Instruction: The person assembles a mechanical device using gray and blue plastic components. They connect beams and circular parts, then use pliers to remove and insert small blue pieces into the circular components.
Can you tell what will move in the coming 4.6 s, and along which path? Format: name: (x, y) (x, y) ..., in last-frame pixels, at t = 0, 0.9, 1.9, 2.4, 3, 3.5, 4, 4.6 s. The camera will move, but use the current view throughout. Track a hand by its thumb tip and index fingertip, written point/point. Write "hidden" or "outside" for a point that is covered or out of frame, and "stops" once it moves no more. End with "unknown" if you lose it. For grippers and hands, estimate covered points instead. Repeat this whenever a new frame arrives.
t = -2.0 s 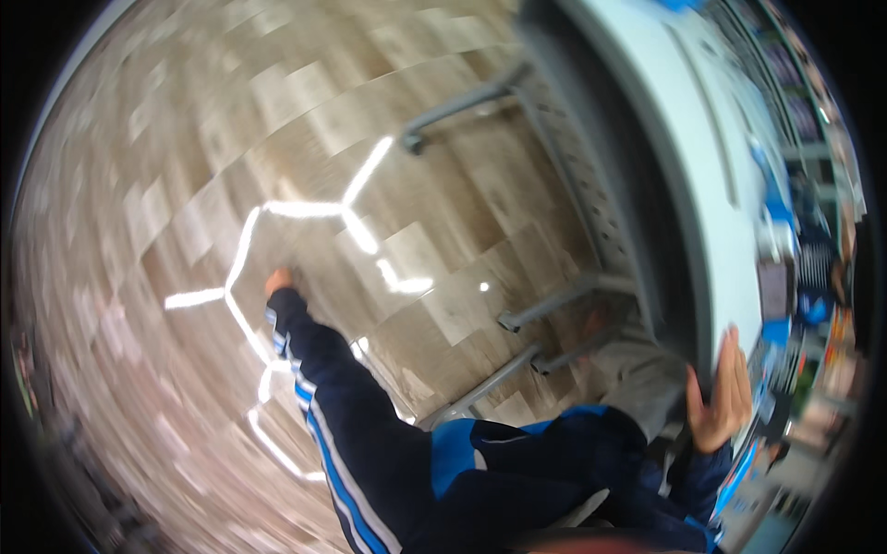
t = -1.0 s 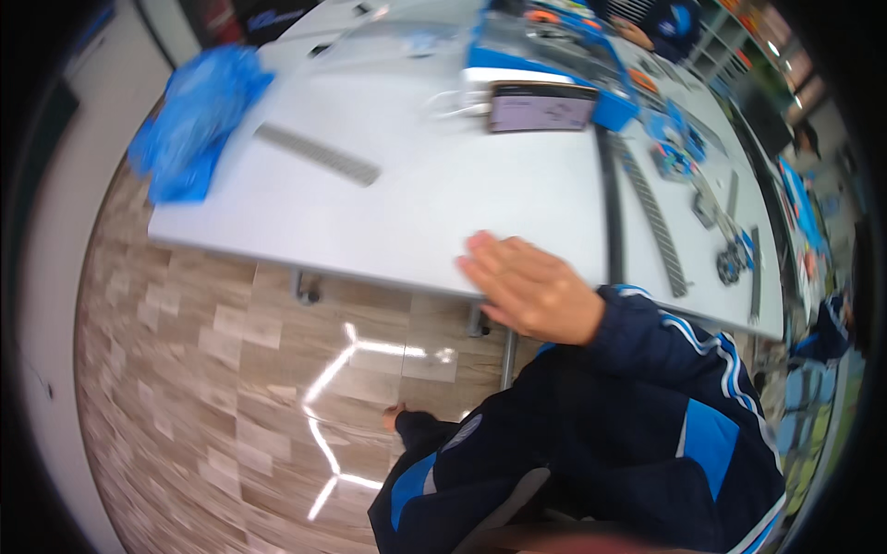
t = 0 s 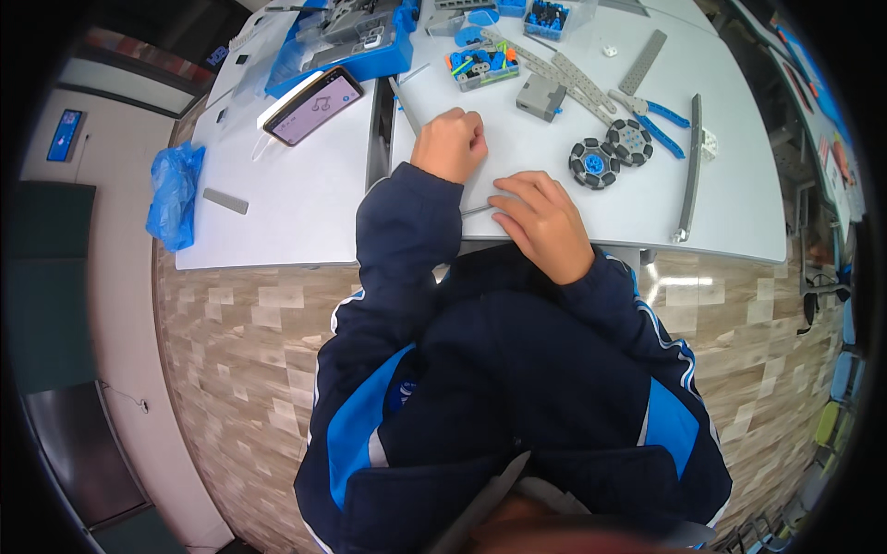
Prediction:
long gray perforated beam: (413, 119) (420, 161) (429, 191) (369, 181) (394, 163) (448, 167) (524, 249) (539, 262)
thin metal shaft: (477, 211) (464, 233) (457, 281) hidden hidden hidden hidden hidden
small blue connector pin: hidden hidden hidden hidden hidden hidden (496, 166) (511, 181)
left hand: (477, 136)/(478, 130) (435, 175)/(415, 156) (444, 168)/(413, 131) (402, 182)/(349, 169) (415, 168)/(377, 144) (476, 195)/(433, 151) (503, 213)/(506, 177) (509, 198)/(528, 188)
right hand: (504, 218)/(497, 200) (486, 227)/(486, 227) (484, 265)/(472, 253) (468, 283)/(460, 275) (472, 27)/(474, 21) (442, 64)/(444, 79) (526, 220)/(532, 203) (537, 232)/(547, 216)

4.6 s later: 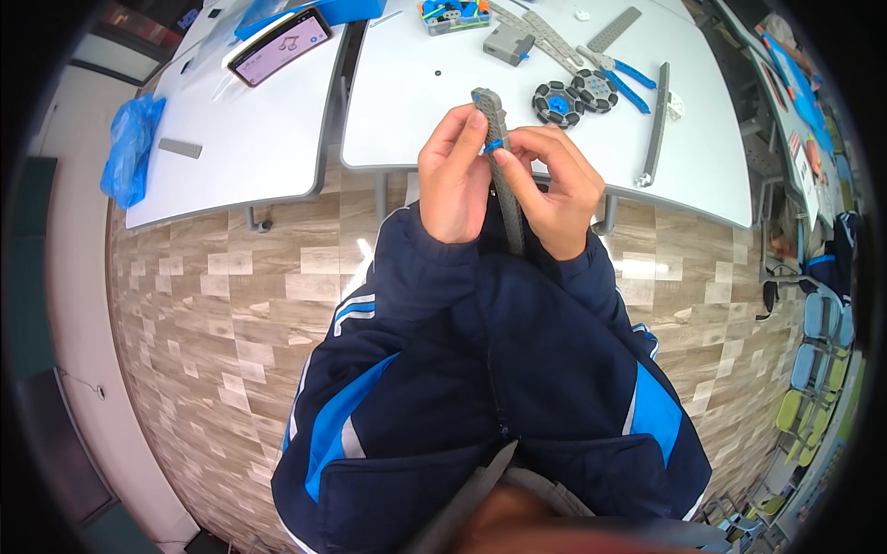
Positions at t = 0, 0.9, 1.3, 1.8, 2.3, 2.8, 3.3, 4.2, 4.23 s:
long gray perforated beam: (502, 177) (503, 185) (513, 188) (520, 195) (529, 202) (531, 208) (541, 211) (582, 171) (582, 171)
small blue connector pin: (475, 94) (498, 117) (511, 122) (521, 127) (532, 130) (531, 137) (537, 164) (575, 156) (575, 157)
left hand: (471, 115)/(491, 109) (464, 108)/(525, 104) (485, 107)/(531, 126) (497, 114)/(538, 131) (508, 116)/(548, 132) (510, 120)/(545, 136) (516, 132)/(534, 140) (573, 177)/(570, 169) (574, 178)/(570, 169)
right hand: (499, 153)/(511, 135) (504, 165)/(495, 150) (524, 175)/(516, 160) (530, 177)/(524, 163) (527, 172)/(530, 150) (526, 176)/(530, 151) (537, 177)/(555, 154) (584, 175)/(594, 152) (585, 177)/(594, 153)

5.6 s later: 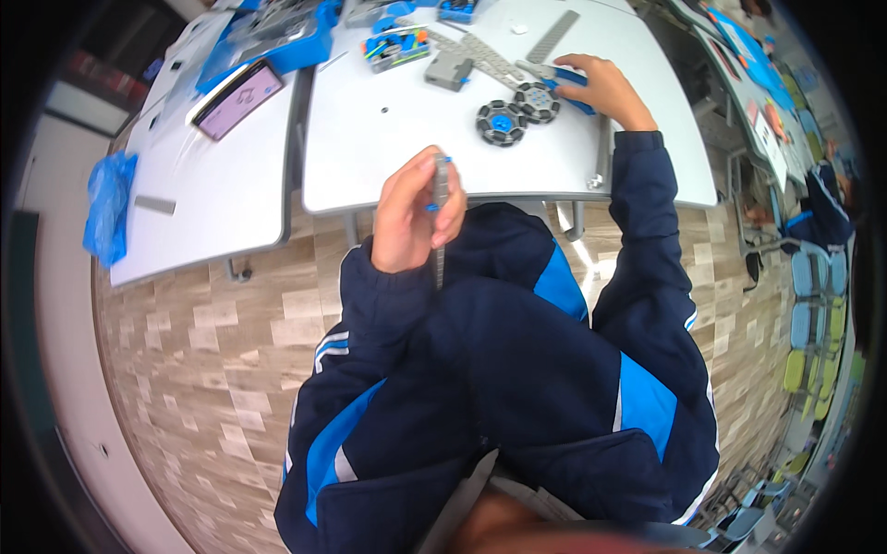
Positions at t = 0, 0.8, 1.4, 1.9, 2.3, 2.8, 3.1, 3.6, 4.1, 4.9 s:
long gray perforated beam: (441, 215) (431, 220) (371, 223) (378, 214) (358, 217) (360, 219) (356, 217) (360, 215) (361, 214) (355, 210)
blue-handled gray pliers: (561, 80) (514, 179) (515, 181) (497, 13) outside outside outside outside stops
left hand: (423, 152)/(448, 187) (409, 163)/(438, 203) (344, 151)/(363, 194) (348, 154)/(379, 194) (333, 167)/(357, 202) (339, 167)/(362, 200) (335, 171)/(362, 198) (340, 166)/(362, 198) (341, 167)/(367, 196) unknown
right hand: (562, 87)/(561, 65) (550, 210)/(516, 144) (550, 209)/(531, 152) (514, 19)/(518, 19) outside outside outside outside outside outside

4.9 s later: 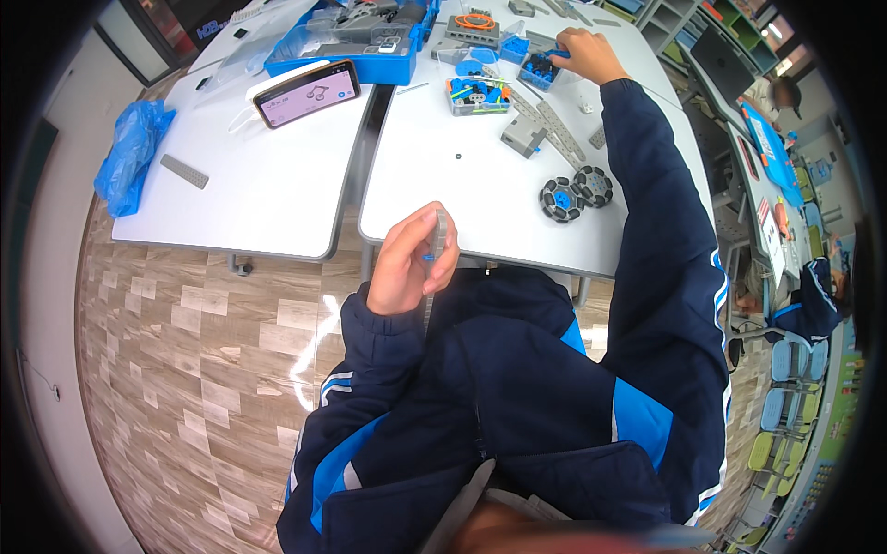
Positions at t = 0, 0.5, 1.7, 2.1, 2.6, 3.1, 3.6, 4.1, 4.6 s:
long gray perforated beam: (428, 252) (424, 248) (489, 237) (498, 230) (511, 233) (389, 219) (466, 239) (449, 241) (434, 243)
blue-handled gray pliers: (554, 51) (563, 43) (572, 229) (577, 239) (555, 258) (603, 238) (605, 134) (551, 47) (554, 46)
small blue connector pin: hidden hidden (502, 204) (510, 211) (541, 202) (565, 196) hidden hidden hidden
right hand: (553, 56)/(562, 47) (556, 43)/(576, 42) (572, 266)/(600, 263) (579, 277)/(606, 268) (560, 278)/(571, 231) (591, 259)/(599, 239) (591, 145)/(596, 136) (555, 57)/(563, 49) (570, 50)/(561, 36)

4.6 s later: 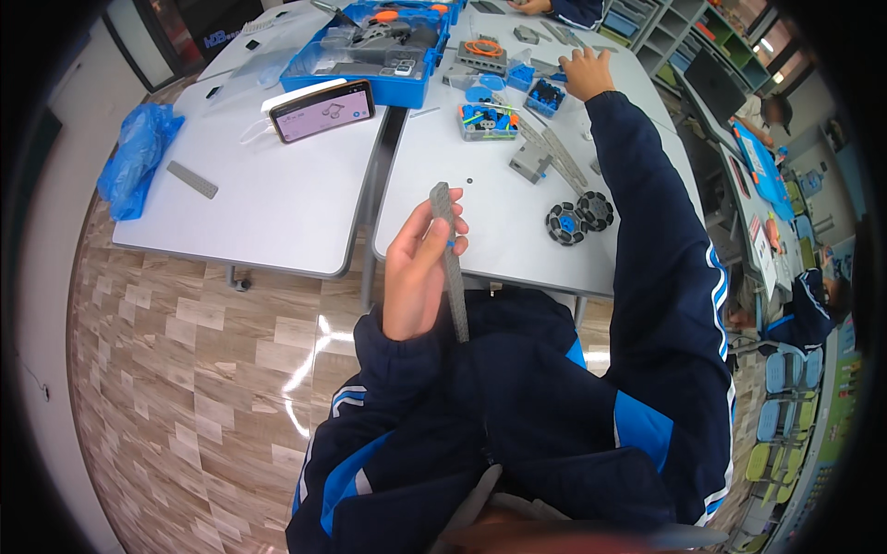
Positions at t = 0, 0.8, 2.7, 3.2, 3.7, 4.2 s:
long gray perforated beam: (452, 263) (451, 262) (461, 259) (474, 276) (427, 275) (432, 272)
blue-handled gray pliers: (557, 73) (559, 71) (593, 258) (572, 77) (553, 74) (555, 75)
small blue connector pin: hidden (450, 240) (544, 239) hidden hidden hidden
left hand: (441, 216)/(456, 191) (439, 213)/(454, 188) (479, 199)/(478, 171) (484, 212)/(488, 189) (423, 217)/(428, 194) (430, 219)/(434, 196)
right hand: (573, 78)/(564, 64) (571, 80)/(568, 59) (596, 274)/(606, 254) (571, 89)/(588, 82) (560, 82)/(565, 71) (572, 77)/(563, 57)

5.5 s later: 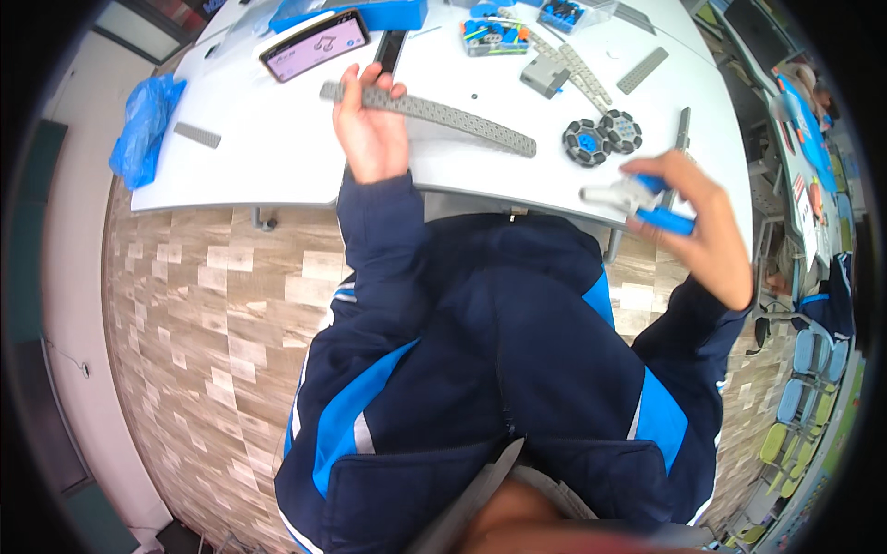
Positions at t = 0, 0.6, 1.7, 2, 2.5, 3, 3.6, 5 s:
long gray perforated beam: (432, 112) (577, 138) (667, 95) stops
blue-handled gray pliers: (638, 199) (645, 223) (712, 126) (684, 178) (697, 187) (688, 189) (650, 153) (609, 177)
omni wheel with blue hub: (586, 143) (586, 143) (586, 143) (586, 143) (586, 143) (574, 135) (602, 142) (586, 161)
left hand: (348, 70)/(360, 65) (500, 109)/(513, 93) (476, 111)/(471, 94) (475, 107)/(479, 101) (587, 169)/(582, 116) (577, 161)/(581, 108) (600, 178)/(593, 105) (565, 160)/(589, 155)
right hand: (640, 214)/(635, 168) (644, 222)/(653, 202) (693, 131)/(697, 128) (663, 185)/(665, 180) (676, 183)/(670, 169) (661, 185)/(657, 167) (622, 161)/(622, 140) (588, 183)/(616, 143)

